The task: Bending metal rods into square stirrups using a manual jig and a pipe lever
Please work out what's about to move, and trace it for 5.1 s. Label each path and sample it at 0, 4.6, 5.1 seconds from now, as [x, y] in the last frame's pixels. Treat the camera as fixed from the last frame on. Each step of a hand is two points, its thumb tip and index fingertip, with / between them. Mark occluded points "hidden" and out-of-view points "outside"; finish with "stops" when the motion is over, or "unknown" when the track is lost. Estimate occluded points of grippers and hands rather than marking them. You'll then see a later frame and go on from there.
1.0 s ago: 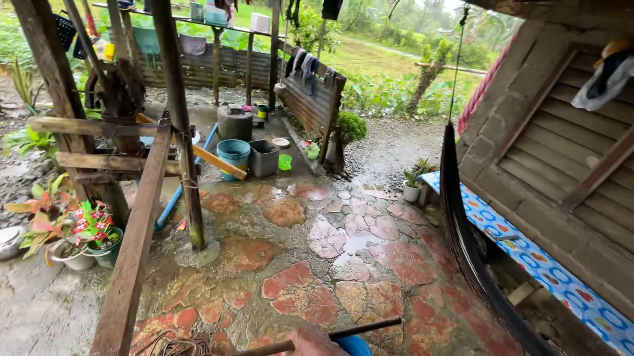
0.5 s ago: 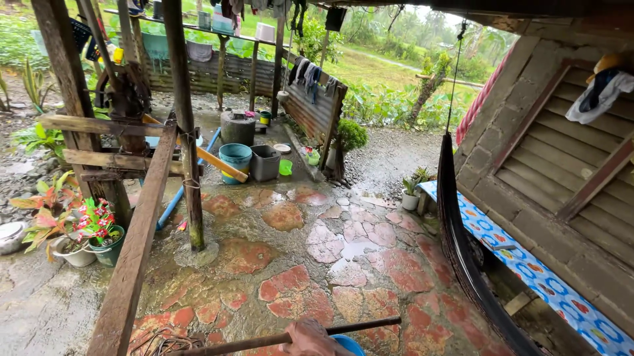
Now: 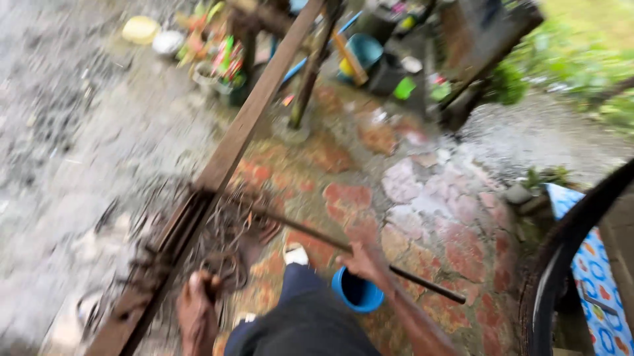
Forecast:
metal pipe lever: [357, 254] [255, 73] [255, 75]
partly bent steel rod: [228, 259] [193, 175] [192, 174]
right hand: [337, 260]/[342, 226] [258, 57]/[259, 56] [257, 59]/[257, 57]

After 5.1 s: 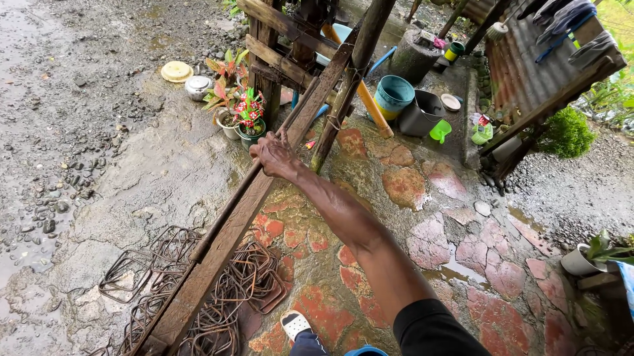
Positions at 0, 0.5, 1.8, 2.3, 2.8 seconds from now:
metal pipe lever: [256, 170] [260, 174] [257, 180] [241, 215] [239, 217]
partly bent steel rod: [160, 311] hidden outside outside outside
right hand: [255, 161]/[256, 157] [271, 142]/[260, 150] [257, 193]/[240, 183] [227, 251]/[201, 224] [278, 201]/[278, 162]

